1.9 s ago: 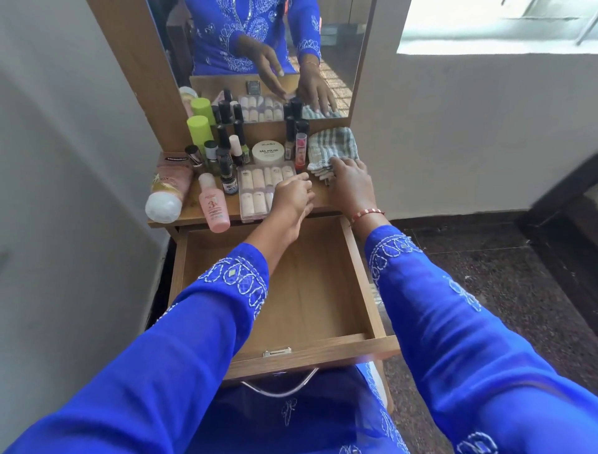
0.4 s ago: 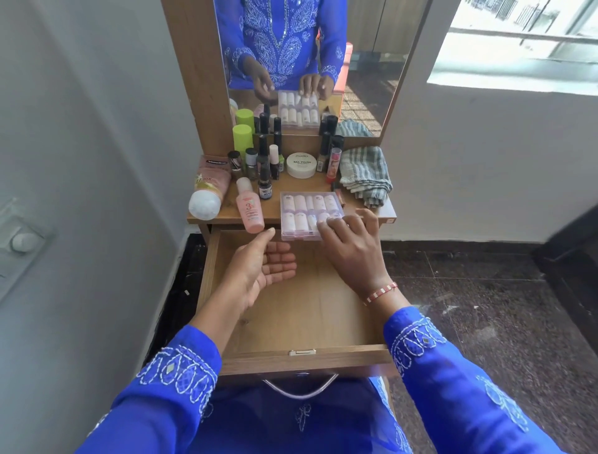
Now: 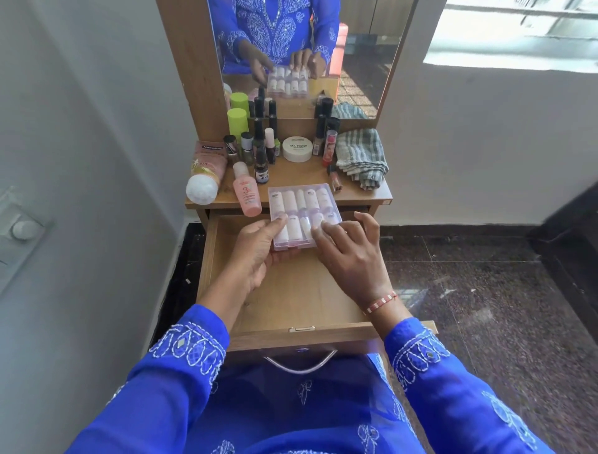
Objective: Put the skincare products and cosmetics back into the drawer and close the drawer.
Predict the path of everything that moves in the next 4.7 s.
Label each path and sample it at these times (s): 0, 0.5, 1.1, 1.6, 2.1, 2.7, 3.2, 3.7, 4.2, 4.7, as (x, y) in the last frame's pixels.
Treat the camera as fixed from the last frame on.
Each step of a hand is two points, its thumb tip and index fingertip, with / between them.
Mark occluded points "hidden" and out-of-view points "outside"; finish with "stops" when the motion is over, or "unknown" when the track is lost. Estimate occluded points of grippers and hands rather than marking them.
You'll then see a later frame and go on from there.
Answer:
clear plastic box of artificial nails: (305, 214) (298, 240) (298, 260) (302, 256) (304, 258) (273, 276) stops
small pink bottle with white cap: (246, 191) (246, 191) (246, 191) (246, 191) (246, 191) (246, 191) (231, 211) (169, 213) (157, 220) (168, 227)
pink Vaseline lotion tube: (206, 171) (206, 171) (206, 171) (206, 171) (206, 171) (206, 171) (206, 171) (206, 171) (191, 174) (197, 237)
left hand: (286, 216)/(293, 219) (279, 244)/(284, 239) (283, 271)/(282, 264) (283, 277)/(288, 263) (282, 269)/(290, 266) (224, 225)/(229, 217) (227, 210)/(236, 216) (159, 206)/(166, 211) (143, 211)/(154, 216) (156, 224)/(175, 218)
right hand: (325, 233)/(319, 226) (317, 245)/(330, 222) (310, 258)/(321, 258) (320, 264)/(332, 257) (330, 264)/(335, 260) (255, 193)/(253, 219) (239, 233)/(237, 244) (193, 171)/(214, 160) (176, 184)/(213, 168) (214, 278)/(232, 241)

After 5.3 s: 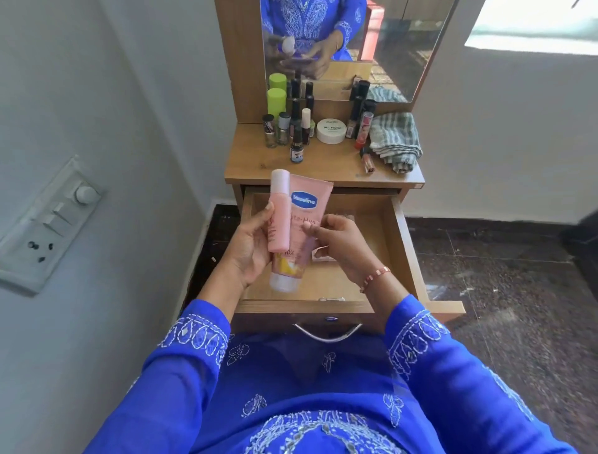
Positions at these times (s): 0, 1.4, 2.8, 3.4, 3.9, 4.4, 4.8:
small pink bottle with white cap: (279, 212) (258, 224) (289, 253) (343, 246) (365, 292) (367, 294) (361, 289)
pink Vaseline lotion tube: (299, 231) (306, 280) (303, 287) (307, 283) (305, 286) (306, 286) (295, 287)
left hand: (274, 205)/(290, 205) (252, 220)/(261, 222) (294, 246)/(292, 248) (295, 279)/(291, 261) (287, 288)/(294, 266) (293, 278)/(295, 265) (297, 265)/(301, 258)
right hand: (303, 225)/(305, 227) (337, 268)/(336, 267) (293, 246)/(299, 243) (338, 236)/(340, 236) (353, 292)/(349, 286) (356, 287)/(348, 286) (345, 271)/(345, 270)

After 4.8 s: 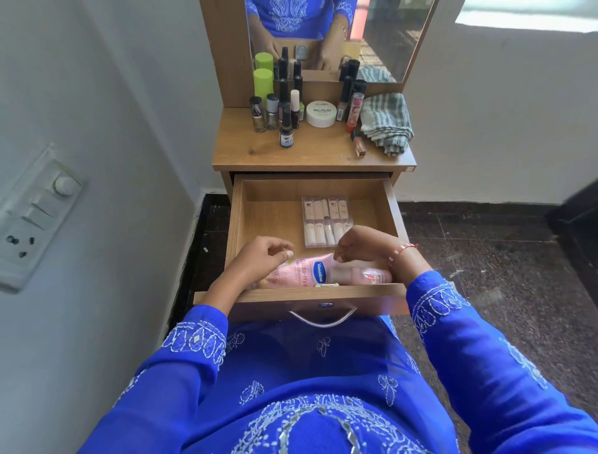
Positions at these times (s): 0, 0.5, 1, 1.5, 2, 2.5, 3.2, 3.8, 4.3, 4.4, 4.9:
small dark bottle with white label: (286, 132) (286, 132) (287, 139) (277, 159) (256, 158) (243, 183) (227, 202) (235, 196) (266, 205) (274, 207) (364, 229)
brown nail polish with black cap: hidden (284, 107) (284, 107) (284, 107) (283, 116) (279, 147) (252, 196) stops
left hand: (290, 251)/(294, 245) (270, 154)/(277, 149) (261, 138)/(265, 131) (279, 149)/(276, 143) (257, 150)/(254, 146) (241, 179)/(235, 174) (223, 200)/(212, 193) (235, 201)/(229, 189) (233, 206)/(227, 188) (229, 208)/(227, 190) (287, 216)/(296, 207)
right hand: (338, 256)/(339, 255) (299, 128)/(296, 107) (292, 121)/(290, 118) (276, 125)/(281, 130) (287, 121)/(285, 99) (281, 144)/(289, 134) (258, 199)/(256, 189) (252, 189)/(252, 182) (271, 194)/(268, 188) (281, 195)/(278, 190) (373, 219)/(368, 212)

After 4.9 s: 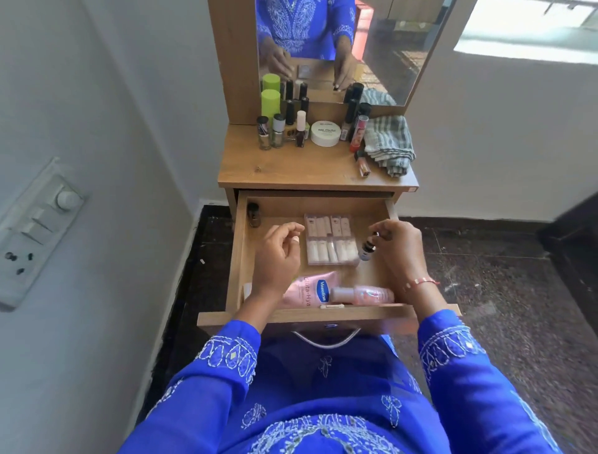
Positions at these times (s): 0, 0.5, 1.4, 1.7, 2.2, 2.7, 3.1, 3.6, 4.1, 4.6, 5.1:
small dark bottle with white label: (368, 248) (384, 268) (388, 273) stops
rose-gold lip gloss with black cap: (362, 164) (362, 164) (362, 164) (361, 159) (332, 168) (306, 181) (303, 190) (284, 252) (284, 266) stops
pink lip balm tube with orange base: (358, 134) (358, 134) (358, 134) (358, 134) (358, 134) (358, 134) (356, 141) (318, 219) (306, 237) stops
left hand: (292, 235)/(301, 226) (294, 245)/(303, 241) (297, 239)/(305, 235) (305, 200)/(314, 197) (307, 179)/(312, 181) (296, 163)/(300, 159) (293, 174)/(306, 170) (280, 228)/(292, 232) (289, 235)/(295, 243) (289, 239)/(291, 240) (284, 231)/(291, 239)
right hand: (377, 238)/(372, 232) (392, 255)/(390, 256) (379, 228)/(384, 238) (360, 167)/(369, 161) (341, 173)/(347, 179) (363, 128)/(361, 117) (372, 132)/(366, 122) (330, 216)/(331, 210) (316, 235)/(316, 226) (318, 234)/(317, 233) (323, 229)/(322, 232)

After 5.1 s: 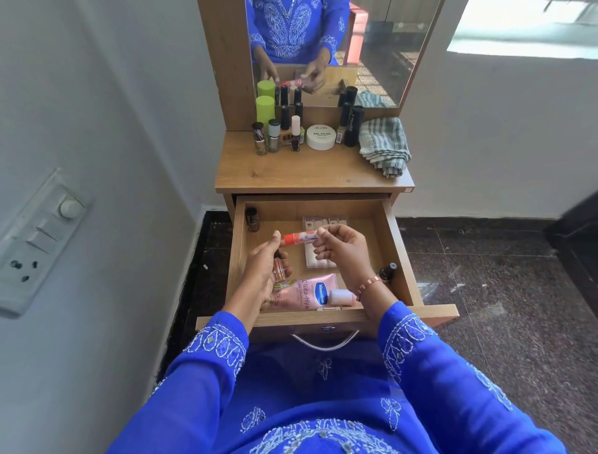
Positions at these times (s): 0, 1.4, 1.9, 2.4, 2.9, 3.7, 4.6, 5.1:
rose-gold lip gloss with black cap: (279, 267) (290, 263) (294, 252) (376, 219) (374, 226) stops
pink lip balm tube with orange base: (302, 238) hidden (371, 213) stops
left hand: (281, 234)/(288, 242) (295, 251)/(299, 245) (292, 246)/(293, 244) (288, 251)/(296, 248) (287, 251)/(295, 250) (279, 220)/(289, 217) (261, 135)/(250, 123) (259, 133)/(252, 132)
right hand: (319, 232)/(318, 234) (352, 210)/(354, 208) (299, 263)/(303, 260) (385, 215)/(383, 211) (379, 220)/(375, 220) (346, 178)/(345, 184) (281, 134)/(277, 121) (277, 137)/(277, 128)

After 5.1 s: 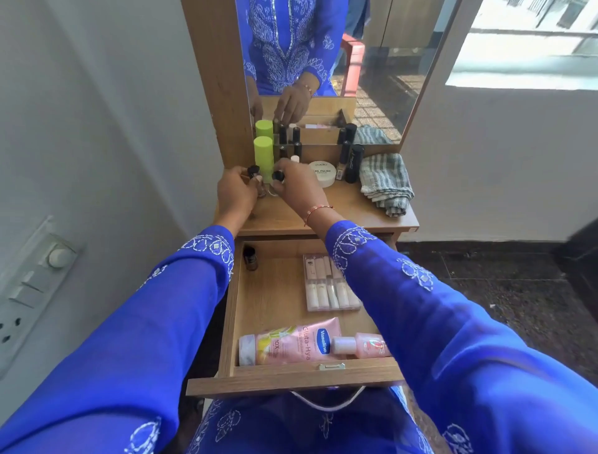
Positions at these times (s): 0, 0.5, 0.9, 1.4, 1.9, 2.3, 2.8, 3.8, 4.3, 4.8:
nail polish with silver cap: (277, 183) (274, 248) (272, 257) (262, 257) (258, 260) (258, 260) (258, 260) (258, 260) (258, 260) hidden
glitter nail polish with dark cap: (256, 181) (235, 242) (232, 266) (238, 267) (264, 276) (288, 258) (273, 257) stops
left hand: (257, 175)/(250, 172) (234, 238)/(231, 232) (230, 266)/(222, 255) (238, 270)/(232, 256) (262, 279)/(259, 259) (250, 275)/(256, 261) (240, 275)/(250, 261) (240, 277)/(248, 263) (243, 276)/(251, 262) (251, 241)/(261, 230)
right hand: (276, 179)/(275, 169) (283, 240)/(286, 234) (277, 257)/(275, 249) (268, 259)/(265, 247) (268, 276)/(263, 258) (289, 260)/(288, 250) (277, 260)/(277, 248) (276, 262)/(276, 254) (285, 262)/(283, 252) (290, 228)/(288, 218)

